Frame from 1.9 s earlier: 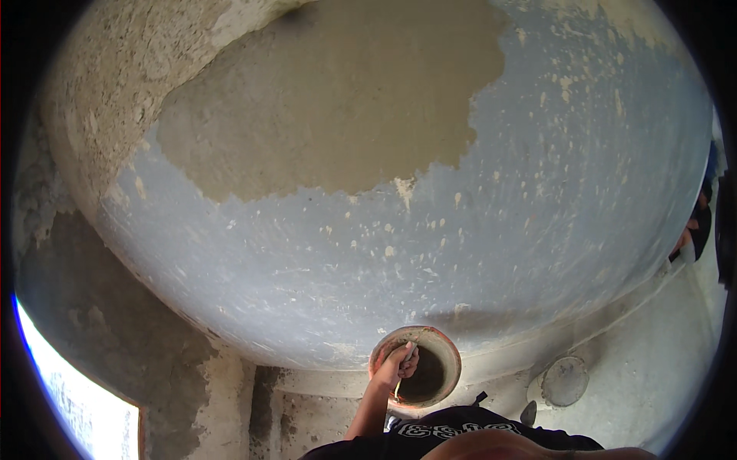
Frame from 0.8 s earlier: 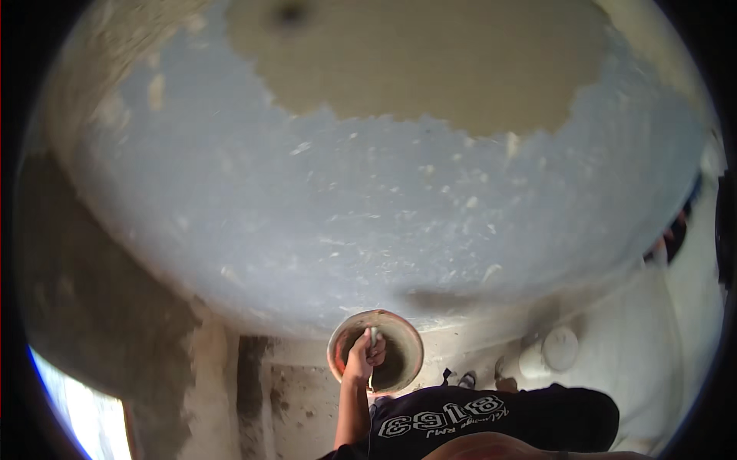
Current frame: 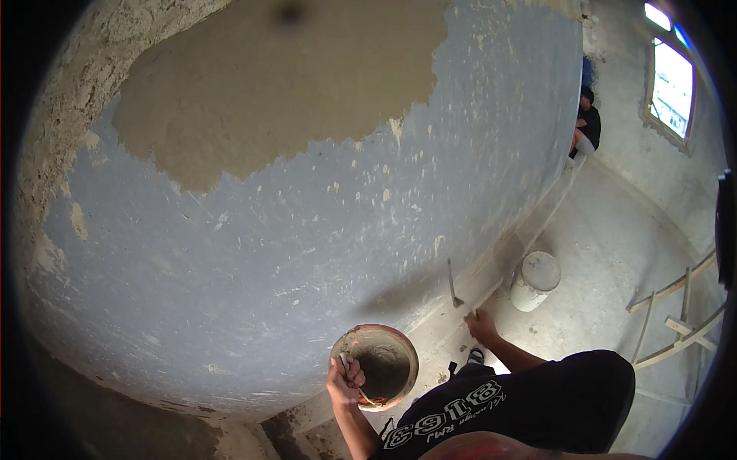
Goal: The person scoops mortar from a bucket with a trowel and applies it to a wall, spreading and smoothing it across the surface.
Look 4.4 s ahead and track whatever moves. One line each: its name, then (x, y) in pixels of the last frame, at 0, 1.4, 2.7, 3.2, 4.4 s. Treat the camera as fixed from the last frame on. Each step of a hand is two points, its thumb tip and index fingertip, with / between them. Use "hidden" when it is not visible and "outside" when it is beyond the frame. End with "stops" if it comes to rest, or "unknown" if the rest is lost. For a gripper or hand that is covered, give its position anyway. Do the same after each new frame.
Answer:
orange mortar bucket: (375, 367) (370, 372) (400, 353) (408, 345) (395, 354)
pointed trowel with white handle: (454, 292) (397, 103) (404, 79) (414, 77) (403, 107)
left hand: (329, 357)/(351, 360) (325, 359)/(345, 361) (347, 363)/(364, 348) (356, 353)/(376, 347) (342, 357)/(363, 349)
right hand: (467, 316)/(470, 319) (412, 142)/(422, 136) (443, 93)/(453, 83) (452, 90)/(462, 82) (442, 110)/(452, 99)

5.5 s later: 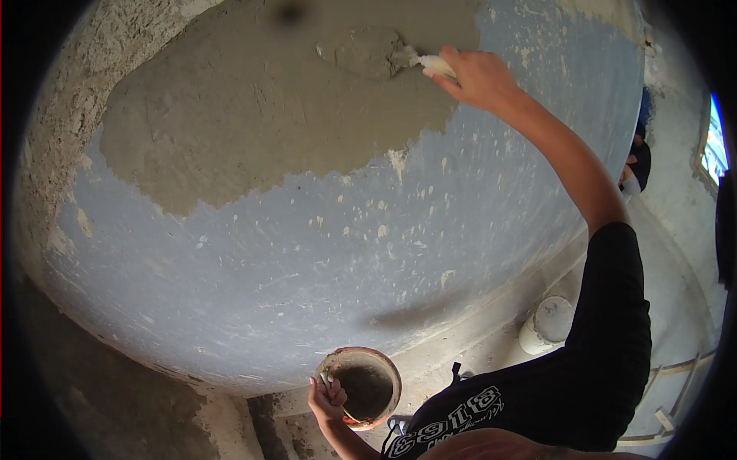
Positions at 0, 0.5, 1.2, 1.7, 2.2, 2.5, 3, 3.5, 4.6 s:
orange mortar bucket: (359, 389) (355, 389) (385, 376) (433, 331) (413, 361) (388, 379) (343, 416) (313, 421) (324, 432)
pointed trowel with white handle: (383, 55) (400, 208) (485, 298) (508, 325) (488, 266) (473, 289) (403, 335) (388, 386) (353, 409)
left hand: (307, 376)/(330, 380) (303, 375)/(328, 377) (325, 357)/(360, 357) (377, 320)/(397, 332) (380, 351)/(389, 359) (363, 370)/(372, 378) (315, 402)/(327, 407) (301, 410)/(299, 416) (291, 400)/(299, 412)
right hand: (432, 79)/(452, 65) (445, 207)/(454, 190) (502, 336)/(507, 334) (513, 345)/(517, 344) (491, 295)/(492, 293) (477, 318)/(477, 315) (420, 365)/(421, 367) (421, 391)/(411, 369) (365, 397)/(365, 395)

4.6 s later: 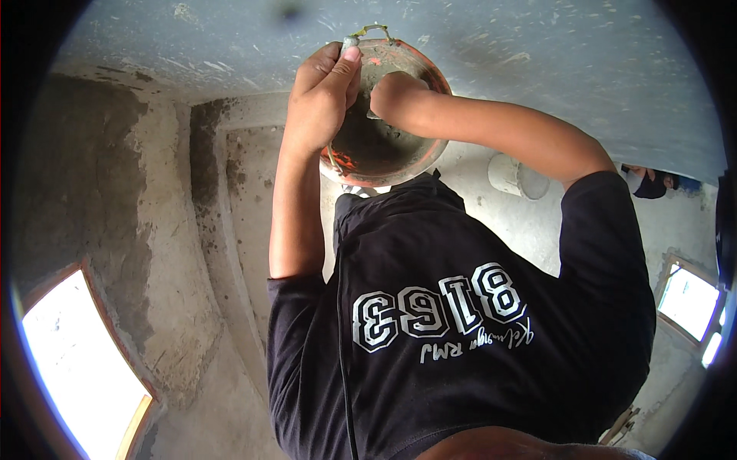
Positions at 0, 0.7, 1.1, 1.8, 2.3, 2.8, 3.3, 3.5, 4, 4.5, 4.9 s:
orange mortar bucket: (380, 120) (397, 124) (378, 105) (359, 134) (366, 143) (372, 140) (358, 144) (346, 151) (340, 121) (373, 128) (445, 119)
pointed trowel with white handle: (373, 115) (394, 134) (381, 131) (363, 128) (368, 140) (372, 152) (352, 161) (338, 171) (385, 141) (493, 121) (577, 104)
left hand: (354, 47)/(354, 73) (389, 66)/(382, 93) (398, 61)/(390, 86) (357, 60)/(356, 86) (354, 66)/(356, 88) (368, 70)/(372, 89) (382, 90)/(372, 112) (363, 92)/(354, 115) (333, 94)/(324, 115) (361, 74)/(364, 93) (422, 59)/(427, 81)
right hand: (400, 106)/(399, 104) (417, 110)/(417, 107) (390, 88)/(390, 88) (380, 124)/(383, 125) (383, 140)/(387, 140) (391, 150)/(391, 148) (357, 141)/(339, 130) (366, 147)/(349, 139) (428, 154)/(427, 151) (496, 166)/(490, 158) (560, 134)/(556, 129)

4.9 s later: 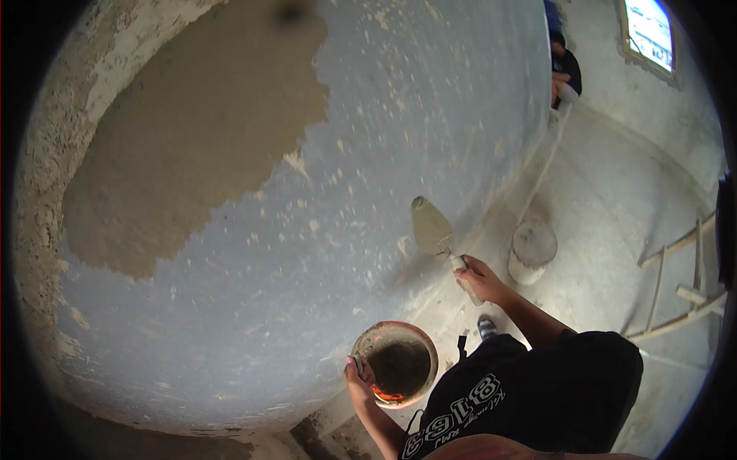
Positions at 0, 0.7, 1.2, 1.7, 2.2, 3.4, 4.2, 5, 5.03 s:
orange mortar bucket: (395, 365) (403, 319) (396, 318) (405, 314) (410, 322) (398, 329) (408, 331) stops
pointed trowel with white handle: (438, 236) outside outside (346, 11) (309, 1) outside outside outside outside
left hand: (343, 357)/(363, 359) (354, 316)/(372, 324) (352, 309)/(370, 317) (358, 310)/(375, 319) (361, 314)/(380, 322) (353, 323)/(371, 330) (360, 321)/(379, 329) (356, 325)/(375, 332) (355, 325)/(375, 332)
right hand: (458, 271)/(454, 270) (375, 5)/outside outside (387, 14)/(370, 2) (352, 3)/outside outside outside outside outside

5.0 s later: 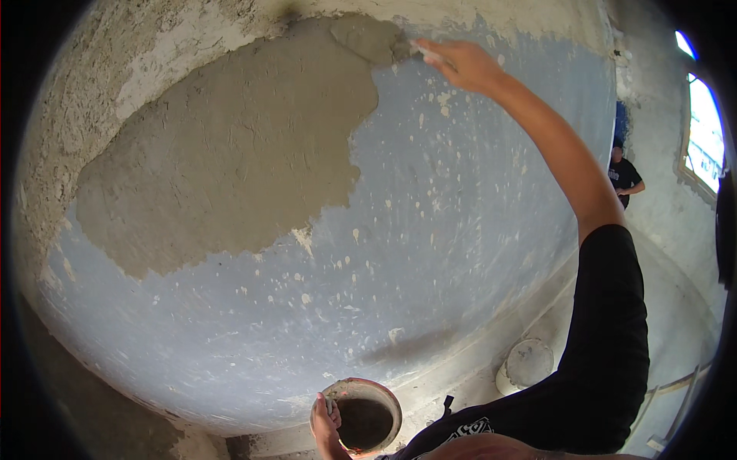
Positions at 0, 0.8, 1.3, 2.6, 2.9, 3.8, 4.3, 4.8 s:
pointed trowel with white handle: (385, 41) (371, 65) (385, 43) (407, 143) (374, 23) (374, 54) (392, 57) (418, 144)
right hand: (431, 61)/(415, 43) (423, 75)/(406, 56) (437, 63)/(419, 46) (453, 136)/(432, 129) (429, 42)/(412, 23) (420, 67)/(433, 57) (439, 65)/(451, 56) (452, 129)/(458, 113)

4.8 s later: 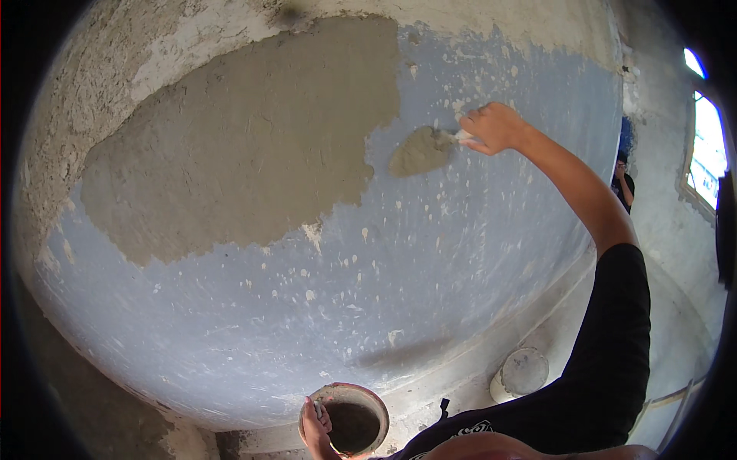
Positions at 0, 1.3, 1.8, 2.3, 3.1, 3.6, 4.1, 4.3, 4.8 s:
orange mortar bucket: (346, 422) (351, 423) (361, 421) (381, 399) (356, 424) (357, 412) (369, 408) (364, 403) (362, 410)
pointed trowel with white handle: (431, 148) (474, 273) (519, 324) (499, 246) (399, 161) (430, 122) (395, 177) (414, 156) (404, 165)
left hand: (304, 398)/(321, 411) (310, 405)/(326, 416) (311, 392)/(328, 405) (325, 389)/(342, 400) (311, 408)/(328, 413) (311, 398)/(327, 406) (324, 385)/(338, 396) (323, 383)/(336, 393) (316, 389)/(332, 400)
right hand: (464, 136)/(471, 121) (494, 291)/(501, 284) (514, 356)/(514, 362) (505, 282)/(498, 292) (407, 202)/(419, 204) (435, 165)/(447, 172) (415, 212)/(427, 214) (433, 196)/(445, 200) (435, 187)/(449, 185)

